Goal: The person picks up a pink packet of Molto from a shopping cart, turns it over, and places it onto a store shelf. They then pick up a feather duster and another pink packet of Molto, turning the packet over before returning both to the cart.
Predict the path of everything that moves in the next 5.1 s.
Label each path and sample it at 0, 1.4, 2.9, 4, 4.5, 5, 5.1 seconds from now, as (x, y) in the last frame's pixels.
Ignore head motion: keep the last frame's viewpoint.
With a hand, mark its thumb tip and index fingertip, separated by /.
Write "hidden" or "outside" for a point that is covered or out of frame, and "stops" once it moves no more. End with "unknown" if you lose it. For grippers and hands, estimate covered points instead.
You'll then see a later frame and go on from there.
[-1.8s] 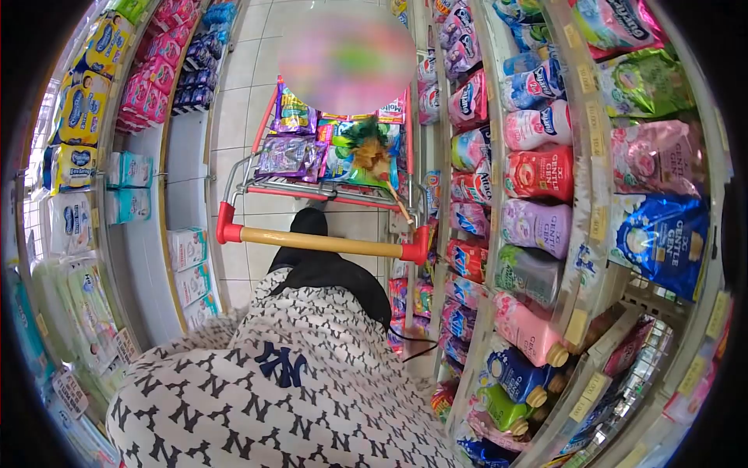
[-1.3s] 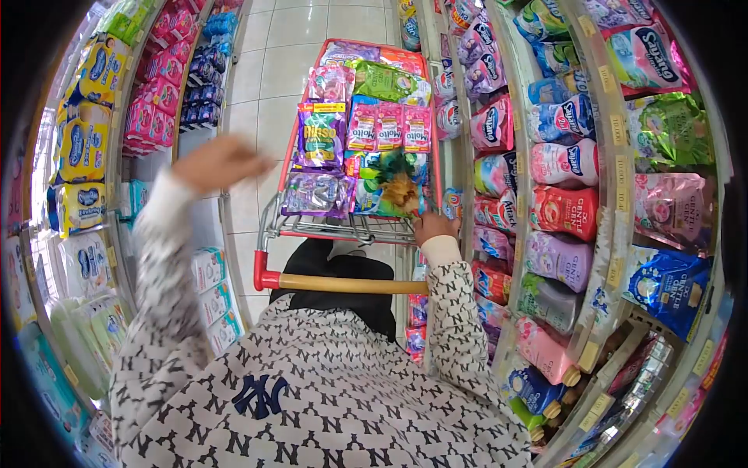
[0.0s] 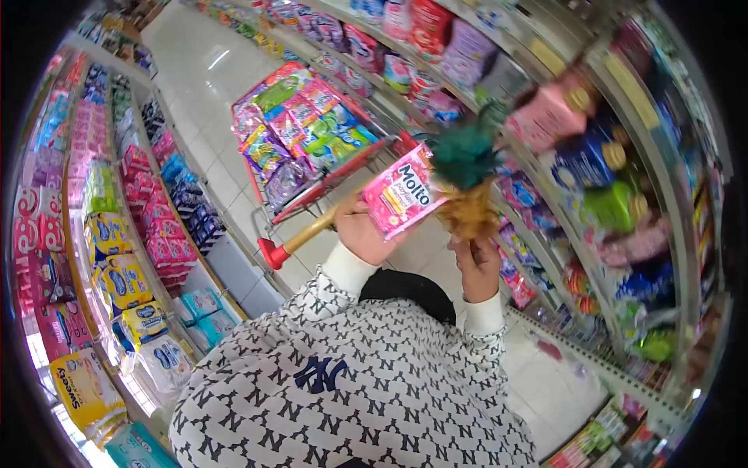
green and brown feather duster: (467, 193) (503, 127) (384, 186) (351, 135) stops
pink Molto packet: (403, 192) (428, 175) (360, 144) (331, 170) (433, 131) (552, 42) (575, 12)
left hand: (357, 201)/(404, 172) (360, 142)/(423, 143) (321, 134)/(361, 118) (288, 145)/(327, 148) (394, 133)/(399, 126) (548, 11)/(548, 15) outside
right hand: (454, 238)/(453, 228) (471, 183)/(470, 173) (414, 190)/(409, 182) (338, 178)/(333, 148) (451, 108)/(452, 108) (517, 175)/(509, 165) (499, 195)/(488, 186)

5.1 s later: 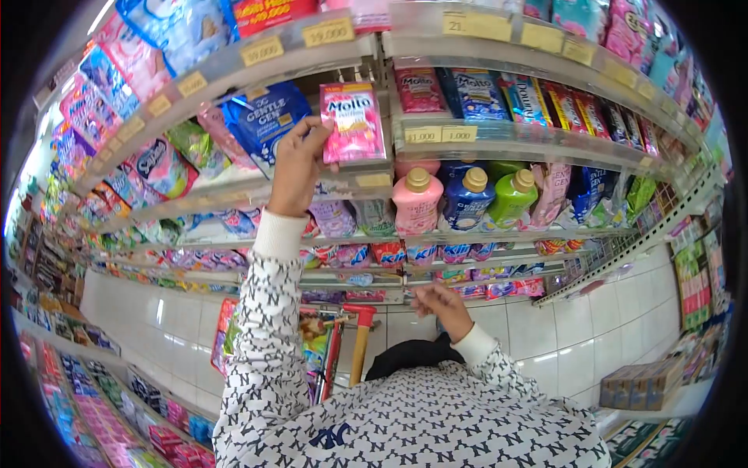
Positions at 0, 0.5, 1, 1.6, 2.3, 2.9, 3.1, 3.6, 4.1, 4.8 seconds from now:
green and brown feather duster: (310, 325) (310, 325) (310, 325) (310, 325) (310, 325) (310, 325) (310, 325) (310, 325) (306, 331) (287, 293)
pink Molto packet: (352, 122) (406, 94) (419, 99) (419, 96) (420, 95) (420, 78) hidden hidden hidden hidden
pink Molto packet: (266, 353) (266, 353) (266, 353) (266, 353) (266, 353) (266, 353) (266, 353) (266, 353) (268, 354) (281, 345)
left hand: (331, 125)/(334, 125) (405, 85)/(404, 81) (417, 121)/(414, 86) (427, 116)/(423, 85) (425, 104)/(418, 78) (361, 356)/(349, 338) (325, 371)/(322, 362) (262, 353)/(257, 358) (268, 354)/(265, 362) (290, 354)/(286, 343)
right hand: (423, 293)/(413, 293) (423, 309)/(414, 311) (422, 308)/(412, 311) (423, 309)/(413, 311) (424, 309)/(414, 312) (399, 314)/(402, 302) (370, 329)/(371, 332) (321, 323)/(322, 312) (325, 322)/(325, 316) (308, 335)/(311, 336)

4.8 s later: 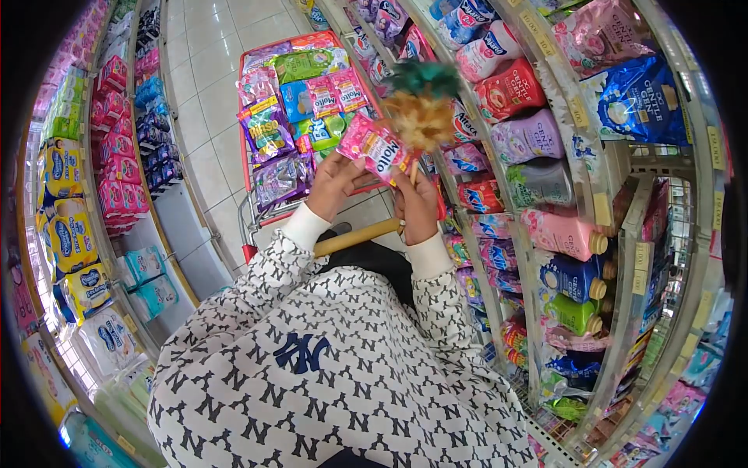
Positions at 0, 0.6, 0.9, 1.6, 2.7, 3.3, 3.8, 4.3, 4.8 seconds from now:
green and brown feather duster: (421, 115) (434, 114) (470, 182) (432, 189) (444, 151) (384, 224) (414, 210) (380, 217) (420, 195)
pink Molto packet: (375, 149) (408, 208) (378, 192) (386, 201) (430, 216) (409, 190) (433, 189) (418, 186) (373, 199)
left hand: (357, 160)/(365, 145) (356, 146)/(422, 164) (334, 145)/(403, 148) (363, 152)/(414, 159) (376, 176)/(418, 197) (384, 204)/(398, 196) (371, 162)/(418, 172) (351, 162)/(398, 174) (339, 157)/(383, 158)
right hand: (396, 170)/(394, 173) (443, 205)/(443, 193) (471, 251)/(474, 235) (457, 248)/(459, 237) (449, 226)/(447, 220) (434, 269)/(434, 261) (452, 264)/(452, 256) (428, 271)/(429, 259) (450, 250)/(452, 242)

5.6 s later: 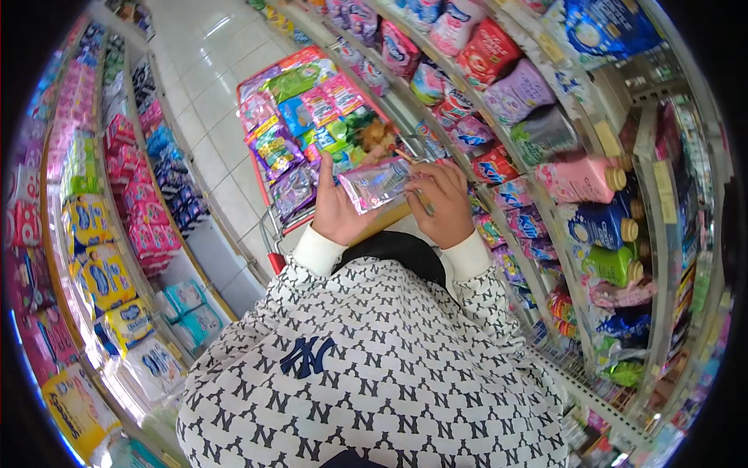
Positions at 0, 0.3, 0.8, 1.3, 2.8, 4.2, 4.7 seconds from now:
pink Molto packet: (376, 185) (457, 192) (538, 196) (680, 112) (690, 148) (677, 131) (677, 131)
left hand: (324, 150)/(386, 148) (429, 170)/(454, 188) (535, 183)/(535, 180) (682, 84)/(682, 85) (674, 147)/(688, 131) (677, 117)/(673, 90) (676, 112)/(671, 86)
right hand: (414, 194)/(415, 180) (479, 208)/(482, 205) (508, 247)/(505, 238) (499, 250)/(489, 243) (532, 240)/(519, 233) (530, 246)/(519, 240) (526, 243)/(514, 235)

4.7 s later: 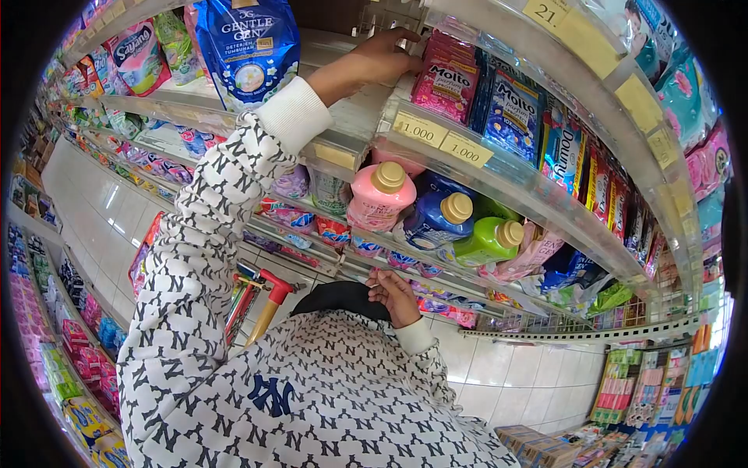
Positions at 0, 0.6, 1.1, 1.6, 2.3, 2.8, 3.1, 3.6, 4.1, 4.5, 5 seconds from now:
green and brown feather duster: (249, 258) (249, 258) (249, 258) (249, 258) (249, 258) (249, 258) (249, 258) (261, 256) (396, 243) (377, 262) (317, 232)
pink Molto packet: (446, 80) (446, 79) (446, 78) (446, 78) (449, 77) (420, 83) stops
pink Molto packet: (208, 249) (208, 249) (208, 249) (208, 249) (208, 249) (208, 249) (208, 249) (208, 249) (215, 247) (211, 246) (233, 296)
left hand: (424, 69)/(419, 44) (419, 69)/(416, 43) (419, 69)/(412, 43) (429, 82)/(414, 45) (417, 79)/(420, 50) (271, 196)/(291, 176) (212, 279)/(213, 284) (240, 256)/(238, 255) (240, 242)/(237, 248) (238, 245)/(241, 246) (238, 290)/(264, 265)
right hand: (383, 275)/(373, 274) (380, 275)/(369, 274) (378, 275)/(367, 274) (379, 276)/(369, 275) (378, 277)/(367, 276) (358, 272)/(358, 291) (305, 280)/(307, 270) (308, 276)/(295, 259) (371, 307)/(374, 300) (350, 305)/(354, 301) (338, 281)/(333, 286)

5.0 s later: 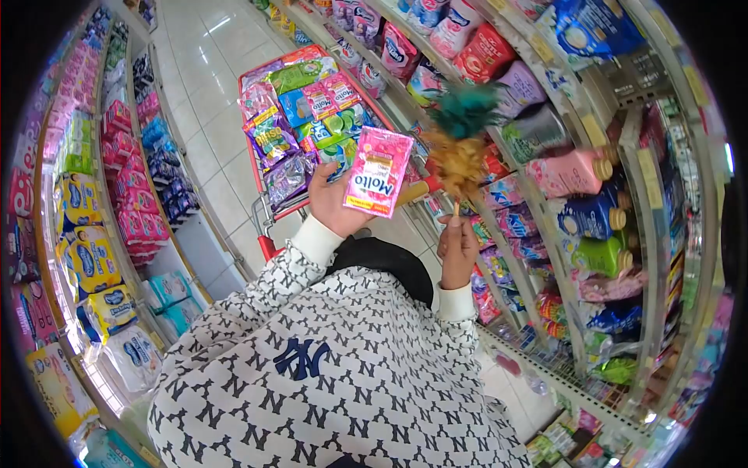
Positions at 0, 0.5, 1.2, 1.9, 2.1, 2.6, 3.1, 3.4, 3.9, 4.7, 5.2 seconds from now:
green and brown feather duster: (459, 152) (472, 245) (478, 291) (425, 204) (390, 208) (464, 265) (431, 265) (478, 264) (448, 238) (401, 267) (466, 259)
pink Molto packet: (378, 172) (490, 286) (477, 344) (418, 300) (425, 309) (468, 321) (462, 327) (450, 335) (436, 333) (408, 316) (441, 326)
left hand: (332, 164)/(381, 151) (371, 197)/(427, 214) (425, 264)/(437, 273) (405, 240)/(413, 232) (396, 240)/(422, 248) (404, 232)/(431, 240) (410, 235)/(435, 243) (401, 233)/(434, 245) (400, 248)/(426, 256) (380, 228)/(411, 229) (393, 237)/(424, 240)
right hand: (456, 219)/(443, 221) (462, 295)/(460, 296) (436, 322)/(427, 319) (415, 274)/(413, 273) (402, 280)/(398, 280) (443, 314)/(440, 312) (432, 319)/(431, 317) (444, 306)/(436, 302) (417, 297)/(412, 295) (427, 312)/(426, 312) (453, 307)/(450, 305)

